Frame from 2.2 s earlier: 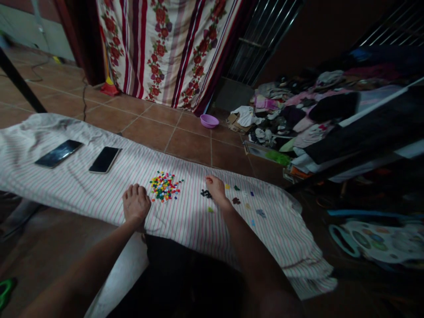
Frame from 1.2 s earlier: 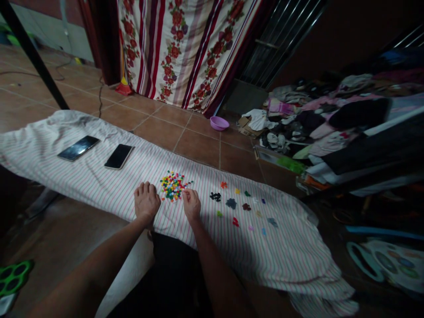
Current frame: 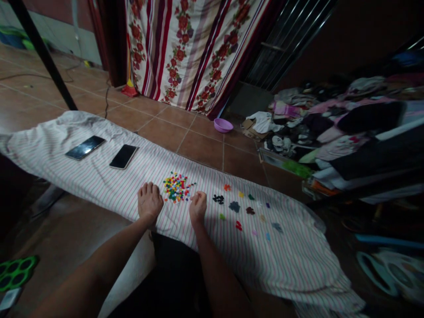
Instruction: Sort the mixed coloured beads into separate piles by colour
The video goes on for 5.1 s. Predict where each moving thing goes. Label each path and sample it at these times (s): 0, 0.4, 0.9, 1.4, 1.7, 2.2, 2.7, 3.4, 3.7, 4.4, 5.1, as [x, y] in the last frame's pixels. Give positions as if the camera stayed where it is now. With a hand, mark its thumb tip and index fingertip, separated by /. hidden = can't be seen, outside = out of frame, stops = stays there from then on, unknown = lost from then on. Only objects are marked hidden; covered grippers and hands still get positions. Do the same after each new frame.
orange beads: [195, 196] [193, 198] [194, 195] [192, 194] [215, 188] [236, 189] [232, 189] hidden hidden hidden hidden
orange bead: hidden hidden hidden hidden hidden hidden hidden hidden hidden [192, 189] [201, 188]
right hand: [198, 196]/[196, 195] [198, 194]/[195, 196] [195, 196]/[194, 192] [193, 195]/[190, 192] [214, 189]/[211, 186] [235, 191]/[233, 190] [233, 190]/[229, 189] [205, 188]/[200, 184] [193, 190]/[188, 186] [192, 190]/[191, 190] [199, 189]/[198, 189]

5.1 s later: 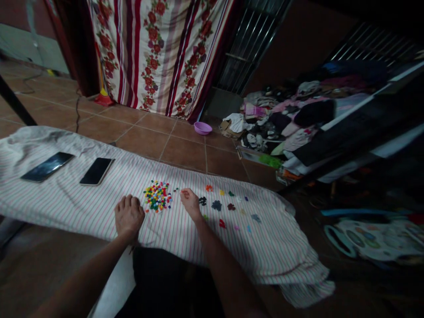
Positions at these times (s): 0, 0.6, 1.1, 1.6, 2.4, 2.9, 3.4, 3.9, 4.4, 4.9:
orange bead: [184, 192] [213, 189] [212, 189] [212, 189] hidden hidden hidden hidden hidden hidden
light blue bead: hidden hidden hidden hidden hidden hidden hidden [170, 201] [173, 198] [190, 211]
right hand: [182, 194]/[181, 193] [214, 189]/[213, 187] [213, 191]/[210, 190] [214, 190]/[209, 189] [172, 202]/[167, 198] [173, 199]/[169, 196] [174, 200]/[171, 197] [173, 204]/[169, 201] [175, 201]/[172, 199] [191, 216]/[187, 212]

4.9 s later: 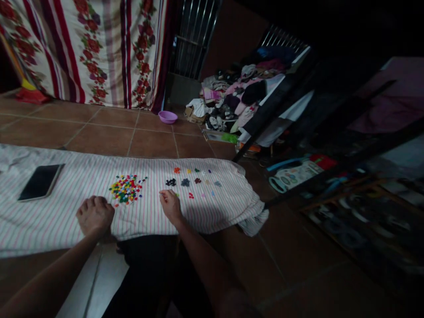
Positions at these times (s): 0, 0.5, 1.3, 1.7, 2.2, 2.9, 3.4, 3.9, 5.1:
light blue bead: [161, 193] [215, 196] [213, 193] [214, 192] hidden hidden hidden hidden hidden
right hand: [163, 196]/[159, 194] [217, 200]/[214, 196] [213, 196]/[213, 191] [212, 194]/[213, 191] [175, 199]/[172, 197] [126, 200]/[125, 197] [125, 200]/[125, 197] [124, 200]/[124, 198] [139, 202]/[140, 201]

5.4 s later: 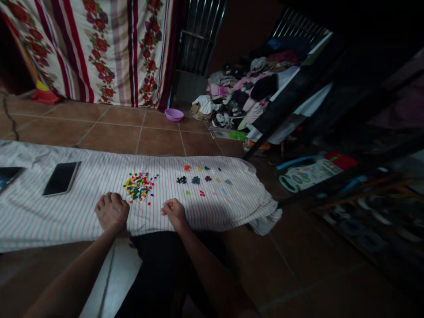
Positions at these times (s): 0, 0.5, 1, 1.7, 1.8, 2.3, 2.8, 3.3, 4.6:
light blue bead: [163, 208] [218, 196] [227, 192] [225, 191] [225, 191] hidden hidden hidden hidden
right hand: [164, 205]/[165, 204] [218, 201]/[217, 197] [228, 198]/[225, 192] [225, 194]/[222, 190] [225, 194]/[222, 190] [219, 193]/[216, 190] [202, 195]/[200, 190] [202, 194]/[199, 193] [206, 192]/[204, 190]

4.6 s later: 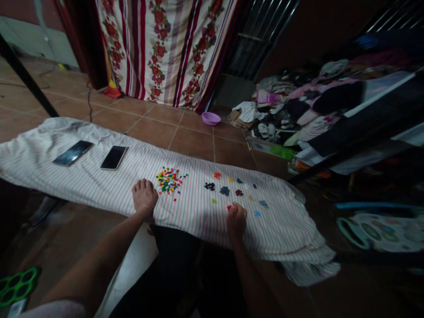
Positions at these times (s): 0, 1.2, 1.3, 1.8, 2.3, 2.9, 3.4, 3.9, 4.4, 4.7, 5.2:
right hand: [235, 208]/[232, 204] [167, 186]/[163, 185] [167, 186]/[164, 186] [167, 185]/[164, 185] [166, 186]/[164, 185] [167, 188]/[165, 187] [166, 191]/[166, 191] [166, 190]/[163, 189] [176, 195]/[174, 193] [174, 190]/[172, 189] [175, 195]/[174, 195]

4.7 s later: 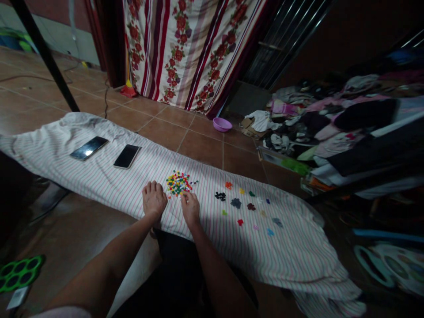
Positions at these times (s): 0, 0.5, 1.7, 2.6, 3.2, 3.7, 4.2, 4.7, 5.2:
green bead: [182, 194] [185, 200] [200, 201] [209, 203] [248, 203] [258, 198] [255, 192] [255, 192] hidden
right hand: [184, 196]/[182, 195] [185, 202]/[183, 201] [200, 203]/[200, 199] [209, 206]/[208, 202] [246, 204]/[245, 201] [260, 200]/[256, 196] [258, 195]/[253, 192] [259, 195]/[253, 190] [218, 185]/[213, 182]

